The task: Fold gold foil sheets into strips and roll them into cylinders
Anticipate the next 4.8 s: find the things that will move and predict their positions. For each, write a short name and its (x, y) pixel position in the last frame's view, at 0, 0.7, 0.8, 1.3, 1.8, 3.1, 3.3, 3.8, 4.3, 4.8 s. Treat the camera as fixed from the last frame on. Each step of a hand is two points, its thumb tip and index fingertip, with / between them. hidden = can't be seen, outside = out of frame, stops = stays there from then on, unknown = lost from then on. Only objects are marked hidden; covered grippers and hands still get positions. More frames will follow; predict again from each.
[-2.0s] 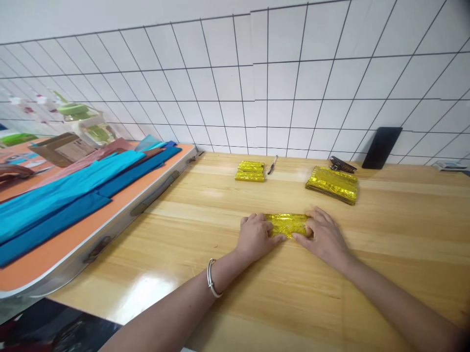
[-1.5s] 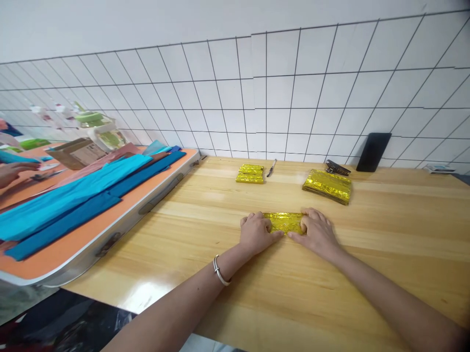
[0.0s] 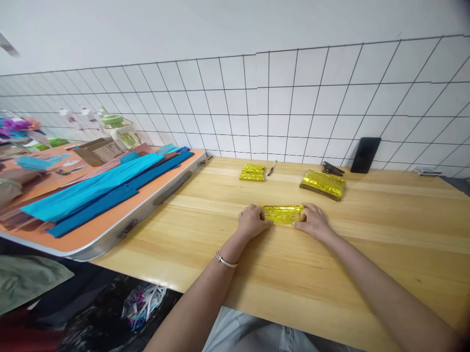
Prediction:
left hand: (270, 222)/(263, 219) (263, 221)/(256, 218) (263, 221)/(256, 218) (261, 221)/(257, 219) (259, 221)/(257, 218) (262, 214)/(258, 207) (263, 216)/(260, 204) (263, 216)/(263, 200) (262, 209)/(265, 203) (265, 209)/(267, 209)
right hand: (296, 224)/(303, 223) (302, 223)/(307, 223) (303, 223)/(308, 222) (308, 222)/(311, 222) (309, 222)/(314, 222) (301, 218)/(305, 215) (300, 220)/(303, 210) (302, 220)/(301, 202) (300, 219)/(300, 201) (302, 214)/(301, 212)

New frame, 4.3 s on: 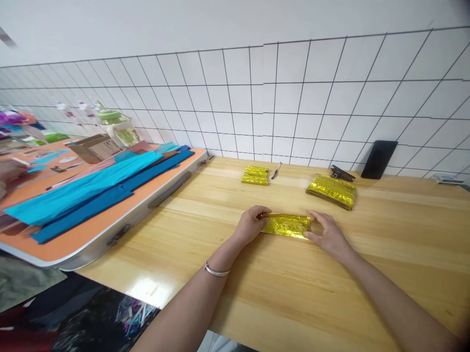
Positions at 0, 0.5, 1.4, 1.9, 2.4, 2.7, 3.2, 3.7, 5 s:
gold foil sheet with brown paper backing: (286, 226) (291, 231) (288, 242) (290, 241) (291, 240) (290, 241) (290, 234) (301, 230) (295, 232)
left hand: (266, 219)/(270, 213) (270, 220)/(272, 220) (269, 253)/(274, 251) (267, 248)/(270, 248) (271, 240)/(269, 246) (268, 240)/(268, 242) (265, 232)/(265, 236) (275, 237)/(276, 220) (270, 238)/(264, 240)
right hand: (308, 232)/(308, 211) (311, 228)/(310, 225) (315, 255)/(309, 258) (315, 252)/(312, 253) (314, 246)/(313, 251) (310, 245)/(309, 248) (313, 246)/(314, 249) (320, 232)/(319, 233) (324, 249)/(330, 236)

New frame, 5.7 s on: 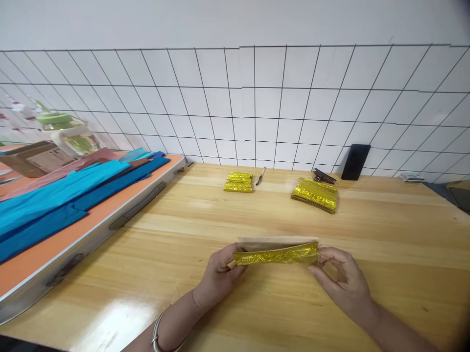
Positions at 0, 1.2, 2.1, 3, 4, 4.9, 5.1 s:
gold foil sheet with brown paper backing: (278, 252) (280, 265) (278, 262) (280, 246) (282, 253) stops
left hand: (246, 261)/(250, 263) (247, 267)/(261, 260) (249, 273)/(252, 274) (254, 277)/(264, 258) (257, 253)/(251, 260) (256, 253)/(249, 257) (258, 255)/(256, 257)
right hand: (315, 267)/(321, 255) (314, 262)/(302, 266) (307, 270)/(297, 268) (310, 266)/(306, 268) (301, 269)/(311, 279) stops

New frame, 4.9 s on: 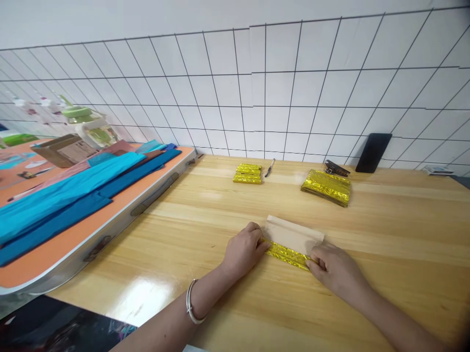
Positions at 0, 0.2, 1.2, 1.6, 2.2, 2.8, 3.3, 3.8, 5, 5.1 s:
left hand: (266, 243)/(259, 246) (268, 244)/(266, 246) (281, 279)/(290, 262) (284, 288)/(293, 265) (294, 310)/(295, 268) (328, 333)/(309, 269) (333, 344)/(314, 274) (333, 342)/(314, 276) (298, 331)/(294, 275) (294, 328)/(292, 274)
right hand: (312, 260)/(319, 268) (312, 260)/(320, 268) (314, 262)/(324, 269) (321, 263)/(326, 267) (324, 262)/(327, 263) (321, 262)/(325, 263) (322, 263)/(326, 264) (316, 288)/(305, 270) (307, 286)/(296, 270) (309, 286)/(297, 271)

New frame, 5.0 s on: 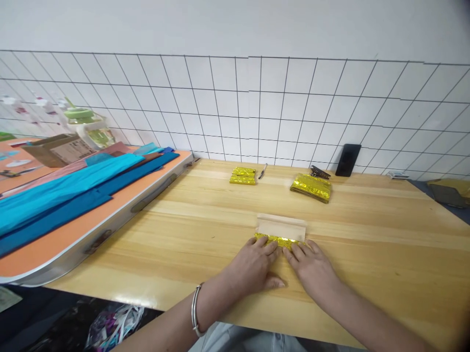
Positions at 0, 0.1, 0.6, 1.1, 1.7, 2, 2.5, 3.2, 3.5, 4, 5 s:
left hand: (287, 288)/(284, 251) (285, 286)/(283, 251) (275, 280)/(278, 248) (267, 271)/(273, 246) (256, 265)/(265, 244) (253, 257)/(262, 244) (253, 251)/(261, 247) (259, 249)/(253, 253) (268, 241)/(260, 242) (268, 241)/(263, 243) (268, 248)/(278, 246)
right hand: (295, 261)/(286, 250) (296, 262)/(286, 251) (303, 262)/(290, 251) (313, 264)/(298, 253) (323, 263)/(303, 253) (325, 265)/(304, 254) (325, 264)/(305, 253) (319, 252)/(303, 243) (312, 239)/(298, 225) (298, 252)/(285, 248) (293, 252)/(279, 245)

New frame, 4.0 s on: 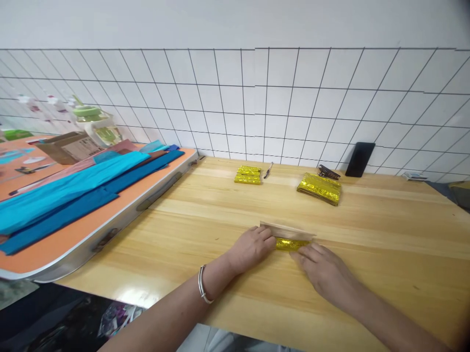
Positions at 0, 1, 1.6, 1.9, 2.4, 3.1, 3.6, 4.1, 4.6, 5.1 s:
gold foil sheet with brown paper backing: (287, 238) (286, 241) (285, 241) (286, 241) (287, 242) (286, 244) stops
left hand: (274, 247)/(269, 248) (274, 254)/(285, 252) (264, 255)/(276, 253) (262, 254)/(275, 253) (257, 253)/(271, 251) (247, 251)/(263, 251) (246, 250)/(261, 252) (248, 250)/(260, 252) (250, 251)/(260, 253) (252, 250)/(255, 254)
right hand: (307, 261)/(292, 255) (301, 260)/(286, 251) (309, 259)/(294, 253) (316, 259)/(298, 254) (321, 257)/(303, 254) (324, 258)/(308, 257) (323, 258)/(309, 256) (322, 258)/(311, 259) (324, 259)/(313, 258) (304, 269)/(301, 249)

